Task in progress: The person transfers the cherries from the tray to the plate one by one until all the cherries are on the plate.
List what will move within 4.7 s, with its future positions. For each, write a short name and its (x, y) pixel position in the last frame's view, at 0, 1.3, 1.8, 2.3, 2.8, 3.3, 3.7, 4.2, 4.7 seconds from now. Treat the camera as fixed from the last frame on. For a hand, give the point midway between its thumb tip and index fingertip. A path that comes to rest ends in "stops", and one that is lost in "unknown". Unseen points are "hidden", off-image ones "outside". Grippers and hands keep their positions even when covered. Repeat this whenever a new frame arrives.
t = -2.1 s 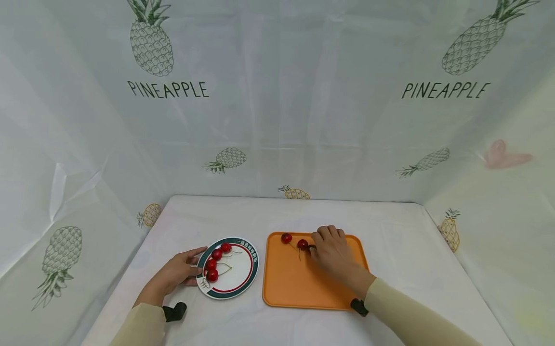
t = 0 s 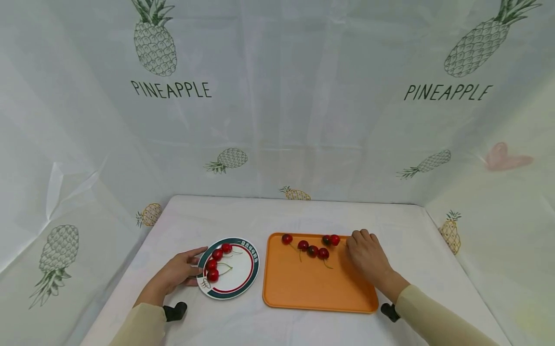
red cherry: (335, 240) (261, 255) (236, 275) (226, 281) (218, 284) stops
right hand: (356, 251) (278, 257) (253, 275) (241, 278) (232, 277) (234, 275) (241, 272) (268, 256) (313, 246)

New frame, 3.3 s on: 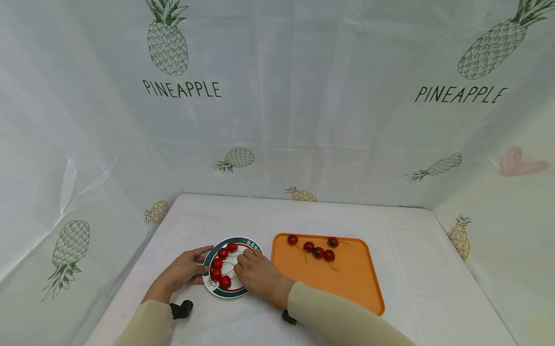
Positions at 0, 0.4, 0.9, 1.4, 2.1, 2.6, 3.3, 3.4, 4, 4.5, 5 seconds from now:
red cherry with dark patch: (333, 242) (333, 242) (333, 242) (333, 242) (333, 242) (334, 242) (326, 245) (323, 244) (286, 255) (253, 274) (241, 283)
right hand: (240, 275) (247, 272) (275, 257) (320, 248) (358, 247) (359, 246) (348, 241) (345, 241) (306, 246) (270, 264) (257, 274)

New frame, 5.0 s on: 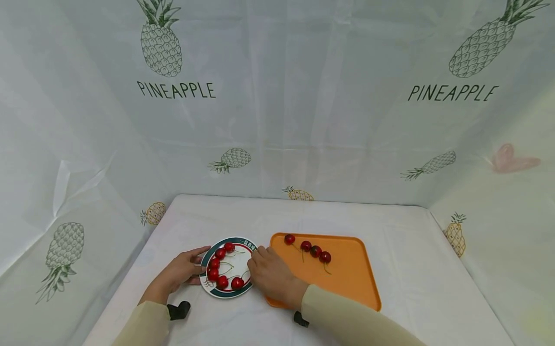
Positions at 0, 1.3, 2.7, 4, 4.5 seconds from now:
red cherry: (325, 258) (325, 258) (325, 258) (321, 244) (293, 244)
right hand: (254, 274) (264, 261) (331, 272) (337, 257) (309, 253)

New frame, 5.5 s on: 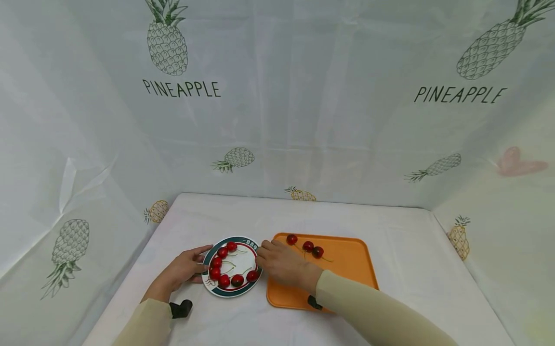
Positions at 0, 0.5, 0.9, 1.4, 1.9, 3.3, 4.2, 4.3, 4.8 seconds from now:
red cherry with dark patch: (317, 252) (317, 252) (317, 252) (317, 252) (317, 252) (317, 252) (313, 250) (309, 247) (284, 242)
right hand: (261, 269) (256, 269) (255, 269) (262, 259) (284, 253) (337, 264) (334, 260) (330, 259) (304, 253)

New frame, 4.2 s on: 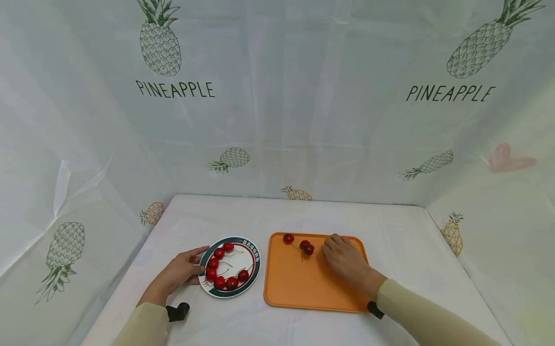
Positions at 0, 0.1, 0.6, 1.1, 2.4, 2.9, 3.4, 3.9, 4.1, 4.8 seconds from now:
red cherry with dark patch: (309, 249) (305, 246) (280, 242) (255, 239) (238, 245) stops
right hand: (330, 258) (326, 257) (300, 251) (269, 251) (248, 257) (259, 255) (299, 248) (307, 257) (308, 259) (316, 256)

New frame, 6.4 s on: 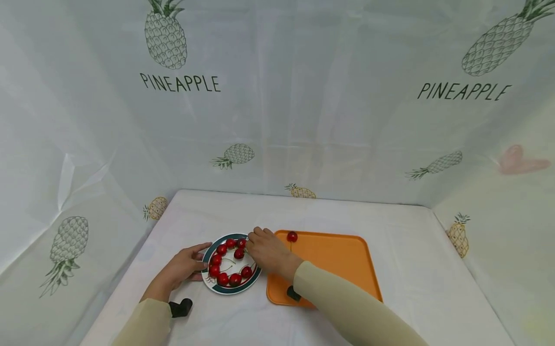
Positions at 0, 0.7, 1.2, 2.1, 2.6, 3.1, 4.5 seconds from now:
red cherry: (292, 236) (292, 236) (292, 236) (292, 236) (291, 237) (289, 239) (244, 260)
right hand: (252, 254) (252, 253) (263, 247) (300, 248) (304, 251) (305, 250) (258, 259)

